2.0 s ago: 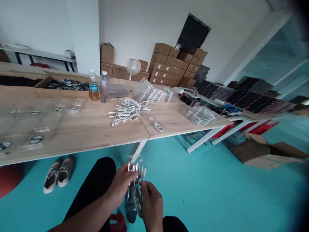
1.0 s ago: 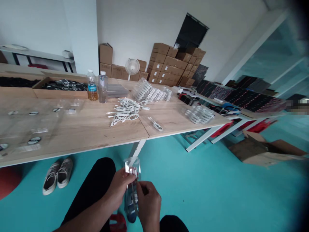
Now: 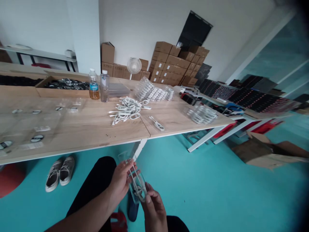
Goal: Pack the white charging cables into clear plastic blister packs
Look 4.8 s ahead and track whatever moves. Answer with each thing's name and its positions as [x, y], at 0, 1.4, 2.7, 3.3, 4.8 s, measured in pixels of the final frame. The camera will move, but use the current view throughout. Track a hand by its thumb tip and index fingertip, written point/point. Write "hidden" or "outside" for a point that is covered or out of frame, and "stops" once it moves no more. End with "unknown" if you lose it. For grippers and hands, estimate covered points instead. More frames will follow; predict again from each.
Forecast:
coiled white charging cable: [138, 186] [134, 196] [137, 188] [138, 187] [126, 205]
clear plastic blister pack: [135, 180] [135, 188] [138, 182] [138, 181] [130, 202]
left hand: [133, 159]/[132, 161] [142, 170]/[141, 174] [142, 181]/[141, 164] [142, 171]/[142, 167] [140, 207]/[141, 189]
right hand: [146, 195]/[146, 194] [137, 185]/[139, 172] [137, 190]/[141, 179] [137, 192]/[140, 182] [144, 196]/[144, 203]

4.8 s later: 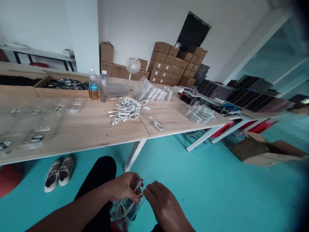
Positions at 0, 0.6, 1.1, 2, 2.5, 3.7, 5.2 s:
coiled white charging cable: [127, 204] [140, 184] [132, 199] [134, 183] [136, 183] [163, 124] [164, 118]
clear plastic blister pack: [130, 200] [143, 180] [133, 194] [135, 178] [136, 179] [161, 123] [164, 117]
left hand: [140, 206]/[141, 188] [142, 186]/[146, 174] [143, 191]/[145, 182] [139, 177]/[140, 164] [139, 176]/[140, 162] [106, 123]/[109, 114] [146, 148]/[145, 153]
right hand: [144, 195]/[144, 201] [147, 184]/[146, 197] [146, 176]/[145, 179] [135, 191]/[137, 179] [140, 190]/[140, 179] [164, 131]/[168, 124] [151, 185]/[158, 167]

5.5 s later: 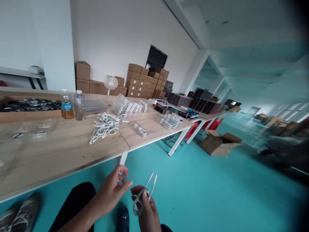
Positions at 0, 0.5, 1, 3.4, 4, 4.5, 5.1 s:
coiled white charging cable: [143, 198] [138, 203] [136, 200] [127, 185] [140, 205] [131, 224] [129, 220]
clear plastic blister pack: hidden hidden hidden [104, 184] [123, 202] [121, 203] [120, 206]
left hand: [132, 183]/[132, 179] [131, 203]/[133, 217] [128, 193]/[121, 212] [109, 202]/[113, 210] [121, 186]/[114, 170] [124, 194]/[125, 196] [119, 194]/[116, 182]
right hand: [143, 189]/[134, 189] [142, 191]/[132, 186] [148, 192]/[139, 189] [121, 187]/[123, 186] [132, 201]/[134, 205] [124, 209]/[125, 216] [124, 202]/[124, 212]

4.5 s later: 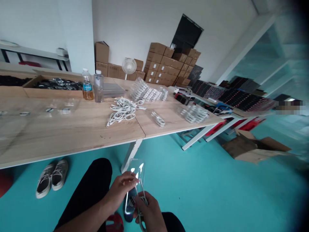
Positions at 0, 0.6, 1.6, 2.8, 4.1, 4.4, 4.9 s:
coiled white charging cable: [141, 206] [140, 203] [133, 188] [135, 193] [127, 190] [126, 185] [129, 186]
clear plastic blister pack: [135, 187] [133, 189] [123, 186] [131, 182] [126, 183] [125, 180] [128, 181]
left hand: [137, 179]/[138, 181] [132, 178]/[130, 166] [130, 168]/[126, 174] [135, 171]/[135, 166] [134, 166]/[130, 171] [130, 161]/[127, 166] [133, 163]/[130, 168]
right hand: [136, 192]/[136, 198] [137, 186]/[135, 194] [128, 185]/[127, 186] [142, 178]/[138, 181] [132, 180]/[130, 179] [133, 186]/[135, 182] [132, 191]/[133, 183]

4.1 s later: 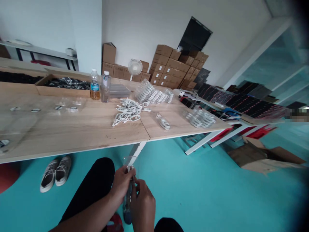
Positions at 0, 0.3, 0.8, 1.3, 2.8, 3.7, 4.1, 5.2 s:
coiled white charging cable: [129, 192] [129, 187] [131, 188] [130, 203] [131, 199] [131, 206] [132, 205] [167, 146]
clear plastic blister pack: [129, 185] [129, 182] [131, 183] [131, 195] [131, 191] [133, 197] [133, 197] [167, 143]
left hand: [138, 169]/[134, 173] [133, 162]/[131, 168] [137, 165]/[133, 169] [141, 176]/[136, 180] [136, 171]/[133, 171] [137, 177]/[136, 170] [137, 177]/[136, 170] [112, 127]/[113, 119]
right hand: [135, 182]/[133, 181] [136, 188]/[138, 184] [134, 194]/[135, 185] [134, 187]/[134, 180] [138, 193]/[138, 183] [141, 177]/[145, 168] [140, 175]/[142, 166] [162, 152]/[174, 144]

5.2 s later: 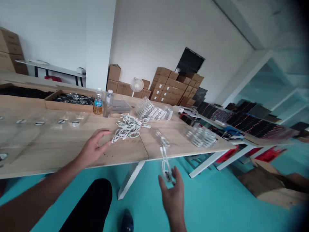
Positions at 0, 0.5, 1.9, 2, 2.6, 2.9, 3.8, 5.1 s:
coiled white charging cable: [166, 168] [165, 138] stops
clear plastic blister pack: [166, 164] [164, 137] stops
coiled white charging cable: hidden hidden [123, 209] [129, 219] outside outside [132, 222] hidden
left hand: [110, 144]/[112, 136] [104, 144]/[103, 136] [119, 195]/[116, 195] [125, 194]/[125, 187] outside outside [132, 215]/[122, 228] [100, 176]/[105, 166]
right hand: [160, 174]/[173, 166] [166, 141]/[170, 136] [118, 213]/[114, 206] [126, 211]/[118, 216] [145, 231]/[133, 218] outside/[146, 219] [142, 224]/[135, 224] unknown

